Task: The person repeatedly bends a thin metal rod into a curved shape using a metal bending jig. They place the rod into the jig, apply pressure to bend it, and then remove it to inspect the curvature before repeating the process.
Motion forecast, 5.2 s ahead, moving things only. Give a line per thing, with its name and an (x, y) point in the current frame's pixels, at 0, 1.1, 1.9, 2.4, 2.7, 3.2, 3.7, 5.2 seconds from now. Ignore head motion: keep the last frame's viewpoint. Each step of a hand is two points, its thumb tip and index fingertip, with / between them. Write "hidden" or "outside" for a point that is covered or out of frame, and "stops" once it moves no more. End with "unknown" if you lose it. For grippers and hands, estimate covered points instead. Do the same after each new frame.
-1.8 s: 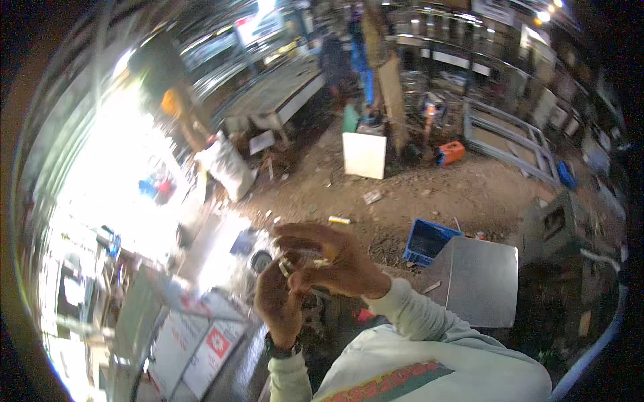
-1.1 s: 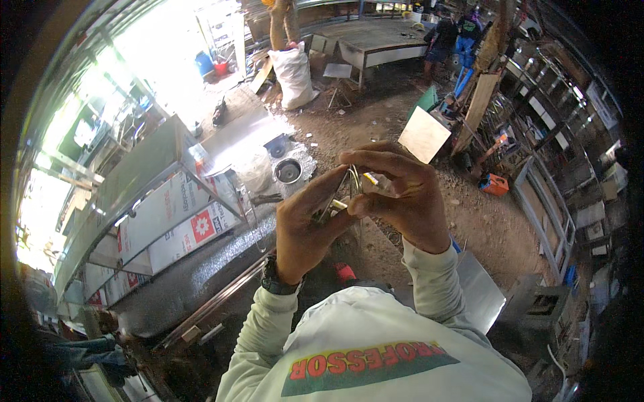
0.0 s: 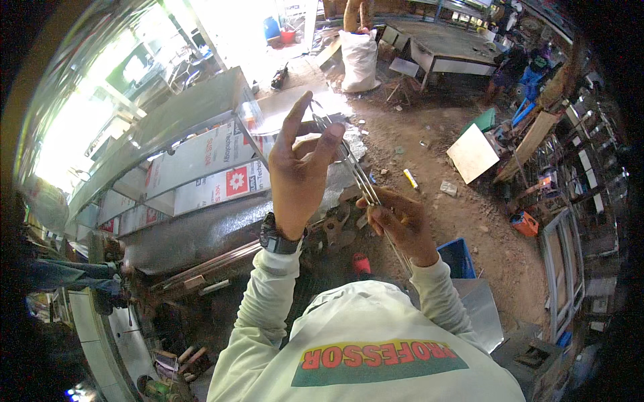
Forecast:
pair of U-shaped metal rods: (362, 183) (346, 206) (339, 209) (335, 219) (312, 223) (327, 222) (321, 219) (292, 217)
left hand: (338, 131)/(310, 100) (304, 151)/(304, 139) (289, 160)/(320, 152) (223, 161)/(252, 147) (193, 165)/(208, 160) (189, 167)/(201, 159) (183, 167)/(195, 153) (287, 258)/(292, 257)
right hand: (373, 212)/(365, 187) (372, 211)/(355, 222) (355, 212)/(346, 217) (376, 241)/(370, 221) (433, 251)/(425, 232) (403, 267)/(415, 230) (406, 258)/(411, 233) (292, 185)/(284, 186)

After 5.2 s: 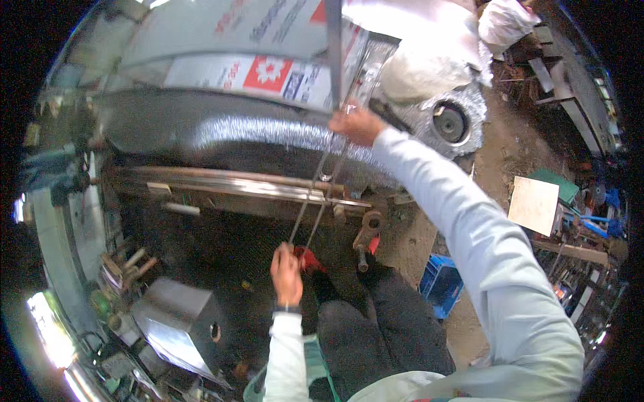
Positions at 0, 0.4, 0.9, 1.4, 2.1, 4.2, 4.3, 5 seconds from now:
pair of U-shaped metal rods: (320, 191) (334, 134) stops
thin metal rod: hidden hidden (326, 202) (285, 219) (356, 257) (423, 229) (423, 231) (395, 231)
rusty bending jig lever: (364, 237) (364, 237) (364, 237) (364, 237) (364, 237) (364, 210) (363, 210) (373, 197)
left hand: (281, 248)/(290, 247) (299, 182)/(308, 184) (307, 179)/(306, 176) (226, 205)/(231, 201) (311, 240)/(316, 234) (352, 193)/(357, 204) (344, 193)/(353, 207) (378, 199)/(385, 205)
right hand: (347, 127)/(333, 122) (383, 144)/(376, 124) (352, 205)/(347, 194) (423, 249)/(420, 246) (428, 292)/(429, 288) (440, 241)/(437, 236) (438, 242)/(435, 236) (428, 241)/(423, 234)

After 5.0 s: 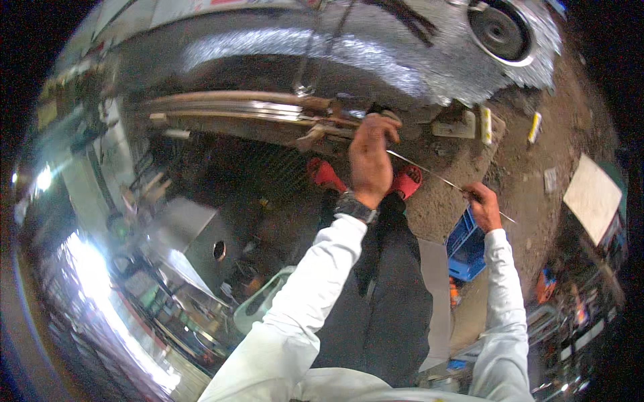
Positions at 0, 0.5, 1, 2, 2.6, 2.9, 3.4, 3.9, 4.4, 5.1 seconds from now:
thin metal rod: (428, 172) (428, 149) hidden hidden hidden hidden hidden hidden (333, 118) (297, 115)
rusty bending jig lever: (380, 119) (377, 126) (379, 127) (379, 127) (379, 127) (379, 127) (379, 127) (379, 127) (389, 132) (405, 169)
left hand: (374, 121)/(395, 133) (363, 151)/(356, 140) (324, 132)/(296, 123) (272, 112)/(242, 110) (268, 110)/(234, 109) (266, 110)/(234, 109) (269, 111)/(233, 109) (274, 111)/(238, 106) (267, 116)/(233, 110) (270, 115)/(235, 110)
right hand: (468, 198)/(464, 187) (472, 179)/(476, 180) (449, 162)/(453, 148) (453, 154)/(451, 149) (450, 152)/(450, 145) (450, 154)/(449, 146) (443, 150)/(444, 147) (420, 67)/(399, 72) (412, 118)/(409, 130) (460, 197)/(442, 208)

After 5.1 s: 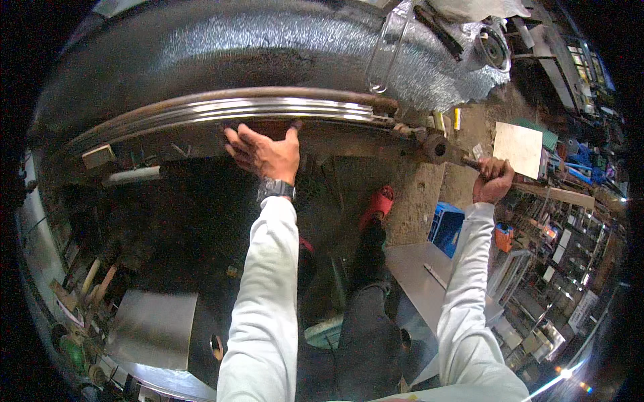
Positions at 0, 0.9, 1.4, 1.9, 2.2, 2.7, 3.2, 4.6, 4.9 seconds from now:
thin metal rod: (337, 123) (336, 137) (342, 139) (332, 140) (327, 136) (341, 136) (346, 134) (346, 147) (354, 152)
rusty bending jig lever: (458, 157) (422, 171) (425, 173) (424, 170) (422, 169) (425, 172) (425, 171) (433, 172) (456, 151)
left hand: (290, 128)/(235, 125) (293, 125)/(234, 131) (269, 127)/(237, 142) (241, 134)/(248, 137) (235, 129)/(231, 135) (306, 136)/(295, 110) (310, 135)/(316, 107) (310, 150)/(306, 142) (304, 164)/(300, 153)
right hand: (509, 160)/(497, 173) (455, 185)/(446, 192) (449, 190)/(442, 190) (444, 191)/(436, 196) (441, 191)/(434, 195) (450, 190)/(443, 192) (451, 189)/(444, 193) (460, 183)/(447, 193) (510, 150)/(487, 157)

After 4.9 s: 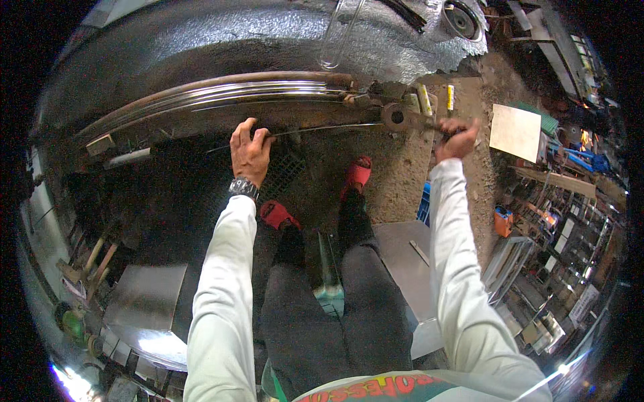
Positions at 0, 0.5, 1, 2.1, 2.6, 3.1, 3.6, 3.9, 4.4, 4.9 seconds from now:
thin metal rod: (317, 128) (355, 140) (419, 148) (518, 252) (519, 274) (548, 137) (399, 66) (395, 26) (350, 73) (331, 70)
rusty bending jig lever: (421, 123) (378, 135) stops
left hand: (272, 140)/(267, 131) (315, 145)/(318, 139) (366, 171)/(361, 144) (463, 296)/(467, 278) (435, 341)/(438, 322) (512, 235)/(525, 180) (395, 89)/(385, 81) (401, 9)/(392, 19) (339, 102)/(329, 94) (315, 86)/(308, 73)
right hand: (481, 121)/(454, 128) (436, 94)/(428, 96) (468, 137)/(465, 135) (588, 240)/(579, 235) (611, 248)/(603, 256) (609, 133)/(594, 91) (425, 85)/(412, 77) (457, 60)/(443, 36) (381, 30)/(361, 23) (362, 35)/(350, 32)

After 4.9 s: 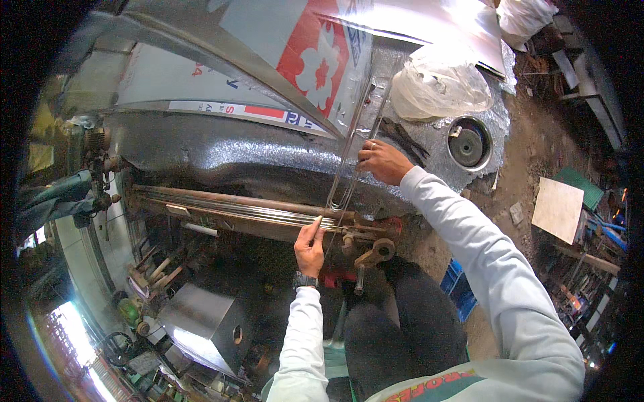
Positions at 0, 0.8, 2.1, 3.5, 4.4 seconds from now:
thin metal rod: (341, 206) (356, 143) hidden hidden hidden
thin metal rod: hidden (279, 216) (342, 270) (453, 239) (448, 244)
left hand: (322, 228)/(319, 216) (302, 253)/(302, 250) (370, 286)/(364, 282) (455, 248)/(451, 243) (413, 270)/(411, 258)
right hand: (370, 172)/(359, 170) (367, 228)/(368, 222) (470, 285)/(469, 276) (536, 250)/(537, 248) (500, 253)/(500, 247)

